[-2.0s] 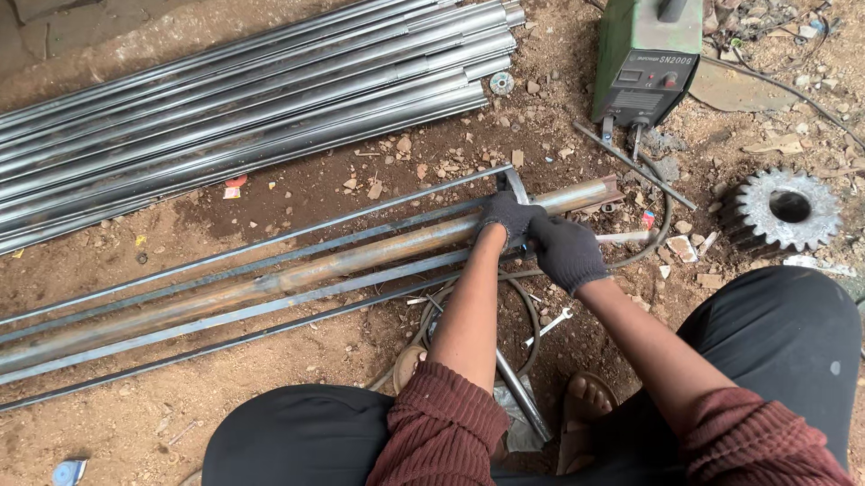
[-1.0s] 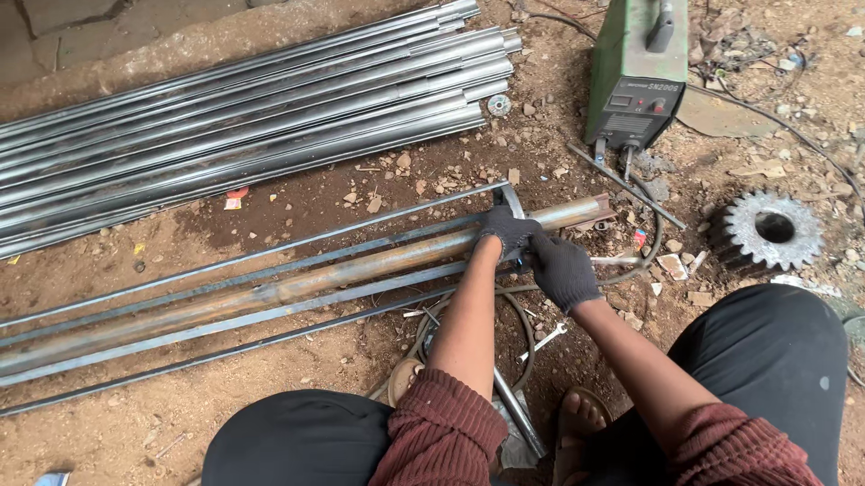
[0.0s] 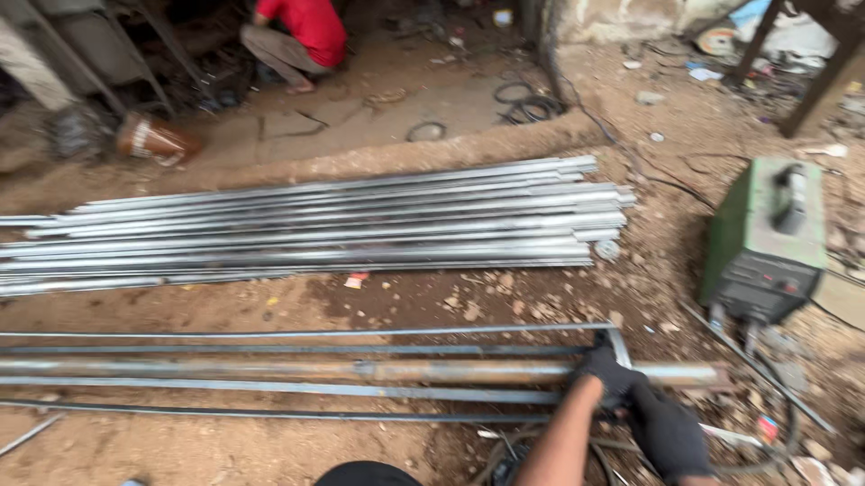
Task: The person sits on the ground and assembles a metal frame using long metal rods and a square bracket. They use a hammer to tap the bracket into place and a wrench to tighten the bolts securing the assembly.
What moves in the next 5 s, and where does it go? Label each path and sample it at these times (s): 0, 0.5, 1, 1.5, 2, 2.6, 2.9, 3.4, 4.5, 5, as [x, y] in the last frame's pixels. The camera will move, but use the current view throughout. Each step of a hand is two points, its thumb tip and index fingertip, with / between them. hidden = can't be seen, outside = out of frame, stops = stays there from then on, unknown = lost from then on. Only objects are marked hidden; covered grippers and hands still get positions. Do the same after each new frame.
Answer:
long metal frame of rods around a central shaft: [358, 370] [350, 363] [351, 369] [355, 365] [353, 369] [355, 368] [377, 363] [394, 369] [362, 366] [359, 365]
long silver ring wrench: [703, 429] [697, 435] [701, 441] [704, 448] [701, 442] [701, 442] [701, 446] [659, 453] [640, 442] [630, 442]
left hand: [641, 374]/[612, 351] [643, 384]/[610, 362] [641, 391]/[606, 353] [643, 392]/[606, 347] [645, 389]/[613, 354] [646, 386]/[606, 337] [647, 378]/[629, 366] [655, 377]/[630, 374] [642, 406]/[617, 390] [645, 413]/[614, 393]
right hand: [618, 407]/[632, 389] [611, 405]/[622, 398] [613, 417]/[626, 400] [619, 416]/[625, 400] [616, 412]/[625, 393] [650, 425]/[652, 411] [654, 416]/[656, 412] [647, 422]/[633, 421] [643, 436]/[632, 440] [620, 429]/[610, 445]

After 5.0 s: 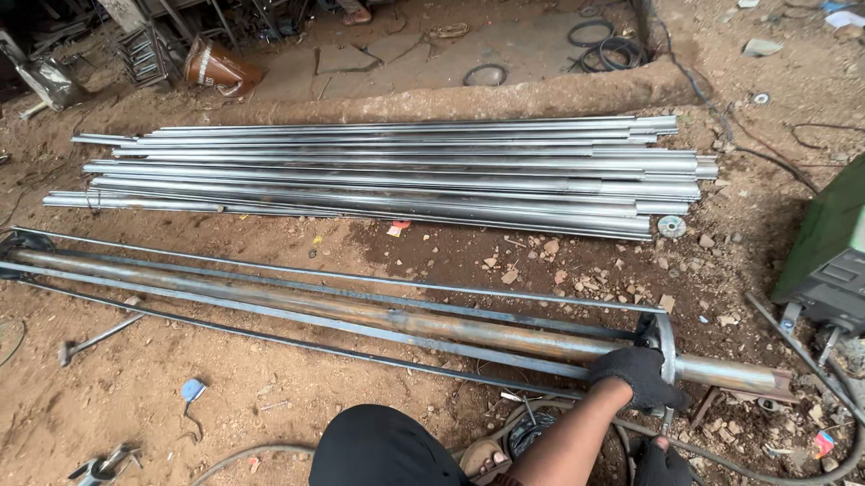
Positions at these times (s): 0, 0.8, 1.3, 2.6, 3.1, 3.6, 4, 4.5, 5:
long metal frame of rods around a central shaft: [389, 320] [399, 318] [429, 318] [452, 324] [450, 325] [439, 324] [428, 319] [423, 318] [399, 321]
long silver ring wrench: [662, 435] [652, 438] outside [795, 380] [791, 419] [789, 415] [740, 432] [751, 431] [764, 432]
left hand: [684, 411]/[652, 384] [702, 397]/[673, 370] [705, 370]/[678, 354] [685, 392]/[675, 331] [690, 372]/[668, 339] [707, 363]/[671, 311] [701, 359]/[673, 306] [692, 355]/[668, 305] [689, 352]/[660, 309]
right hand: [653, 420]/[639, 433] [626, 422]/[620, 418] [839, 364]/[817, 381] [777, 365]/[764, 363] [751, 390]/[751, 396] [732, 395]/[737, 394] [705, 405]/[707, 411] [715, 386]/[711, 392] [681, 388]/[682, 373]

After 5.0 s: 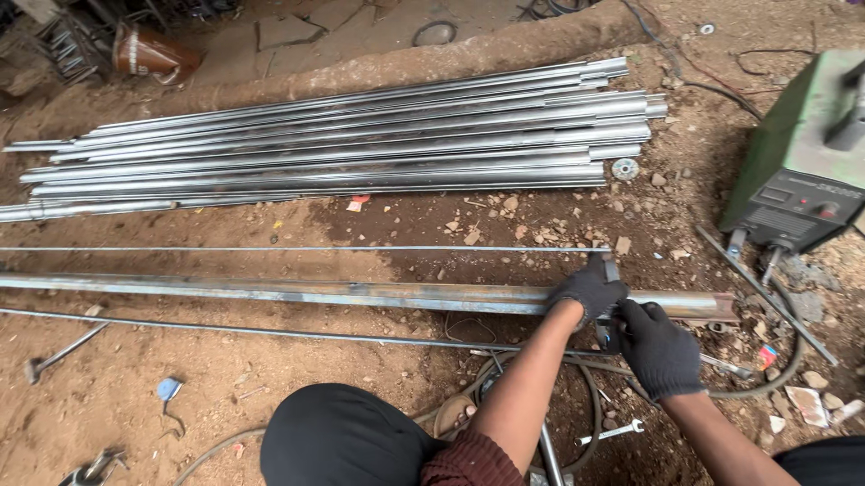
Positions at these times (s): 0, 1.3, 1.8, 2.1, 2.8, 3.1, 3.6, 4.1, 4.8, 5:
long metal frame of rods around a central shaft: [351, 293] [361, 294] [384, 287] [384, 287] [382, 286] [378, 292] [380, 292] [373, 290] stops
long silver ring wrench: [689, 355] [646, 346] [696, 358] [721, 335] [699, 367] [645, 356] [715, 338] [704, 352] [693, 352] [694, 353]
left hand: [625, 290]/[601, 253] [626, 288]/[598, 248] [636, 289]/[602, 245] [638, 287]/[611, 245] [637, 287]/[620, 248] [633, 287]/[615, 246] [637, 283]/[620, 251] [640, 289]/[623, 249] [638, 326]/[644, 294] [631, 336]/[633, 313]
right hand: [617, 325]/[618, 310] [623, 308]/[636, 315] [661, 311]/[655, 303] [629, 319]/[632, 312] [619, 323]/[627, 301] [620, 304]/[630, 311] [625, 316]/[629, 301] [625, 321]/[626, 296] [619, 330]/[644, 320] [627, 323]/[639, 323]

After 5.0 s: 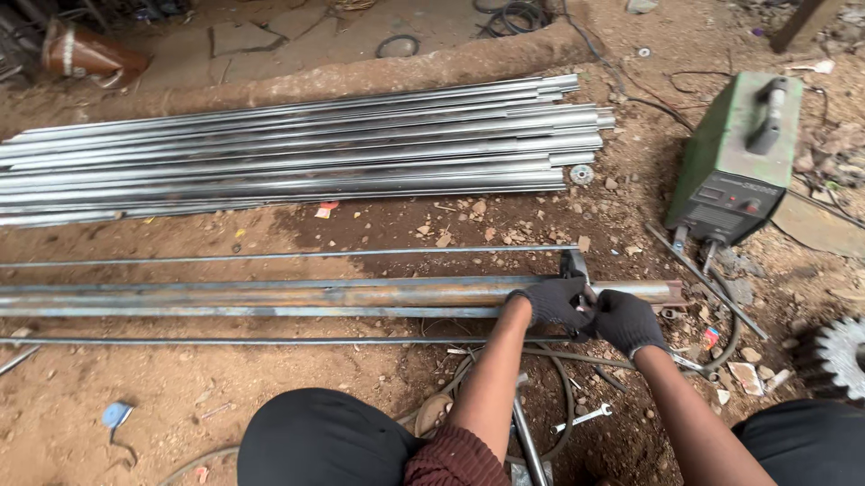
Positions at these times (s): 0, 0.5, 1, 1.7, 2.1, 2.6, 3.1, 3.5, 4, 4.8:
long metal frame of rods around a central shaft: [338, 296] [335, 297] [340, 291] [365, 292] [365, 293] [356, 294] [361, 293] [367, 290] [379, 282] [365, 292]
long silver ring wrench: [643, 337] [638, 324] [657, 341] [615, 368] [584, 366] [644, 358] [659, 342] [658, 338] [648, 342] [601, 374]
left hand: [590, 325]/[590, 305] [590, 309]/[588, 297] [586, 311]/[597, 297] [604, 312]/[595, 301] [600, 304]/[593, 298] [606, 274]/[581, 275] [609, 323]/[589, 298] [611, 313]/[585, 297] [610, 314]/[590, 301] [605, 289]/[585, 305]
right hand: [584, 314]/[595, 314] [596, 304]/[598, 307] [636, 336]/[637, 331] [612, 356]/[604, 368] [566, 350]/[562, 353] [620, 336]/[622, 362] [627, 328]/[639, 342] [627, 326]/[639, 342] [622, 328]/[629, 347] [583, 378]/[578, 369]

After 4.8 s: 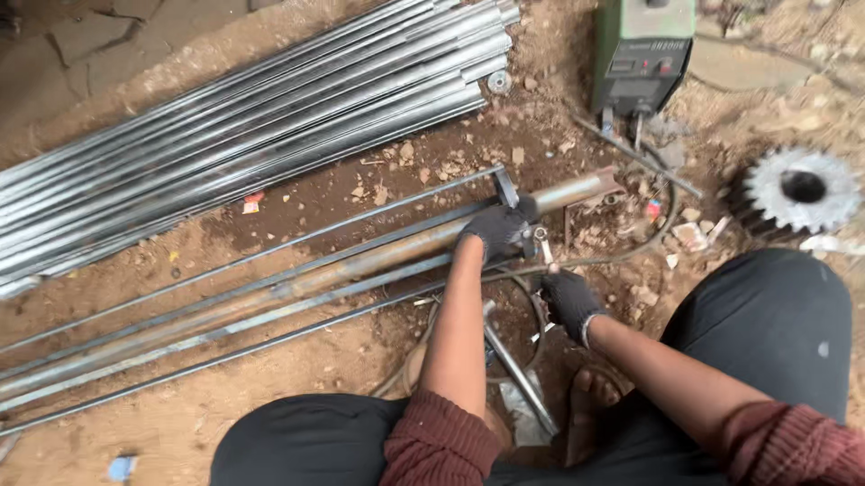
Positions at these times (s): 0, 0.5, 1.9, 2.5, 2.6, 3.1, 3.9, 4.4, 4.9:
long metal frame of rods around a central shaft: [295, 285] [287, 280] [298, 268] [305, 288] [306, 290] [294, 304] [314, 299] [312, 296] [303, 294]
long silver ring wrench: [554, 281] [571, 256] [563, 271] [649, 204] [675, 176] [653, 166] [635, 164] [632, 164] [624, 169]
left hand: [533, 202]/[522, 221] [529, 200]/[518, 216] [518, 200]/[501, 220] [491, 217]/[472, 235] [482, 229]/[468, 254] [536, 324]/[511, 292] [574, 369]/[570, 361] [521, 225]/[488, 203] [490, 192]/[470, 189]
right hand: [538, 291]/[533, 283] [546, 244]/[558, 265] [552, 249]/[548, 274] [674, 176]/[634, 177] [702, 157]/[648, 174] [663, 147]/[647, 179] [625, 145]/[628, 165] [633, 143]/[625, 170] [624, 150]/[620, 172]

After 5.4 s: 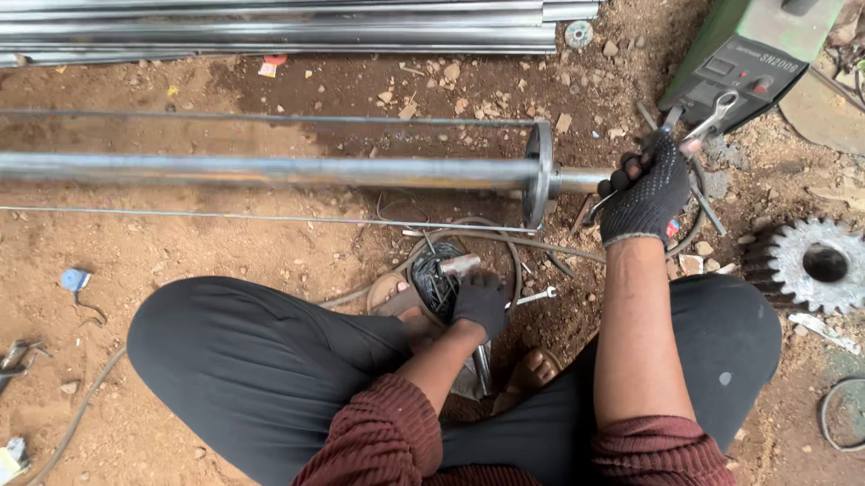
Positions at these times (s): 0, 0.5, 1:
long metal frame of rods around a central shaft: [297, 171] [300, 186] [292, 189]
long silver ring wrench: [662, 158] [691, 163] [690, 174]
left hand: [511, 308]/[506, 283] [496, 335]/[489, 331] [492, 338]/[482, 329]
right hand: [667, 138]/[650, 152] [724, 149]/[681, 166] [699, 152]/[685, 178]

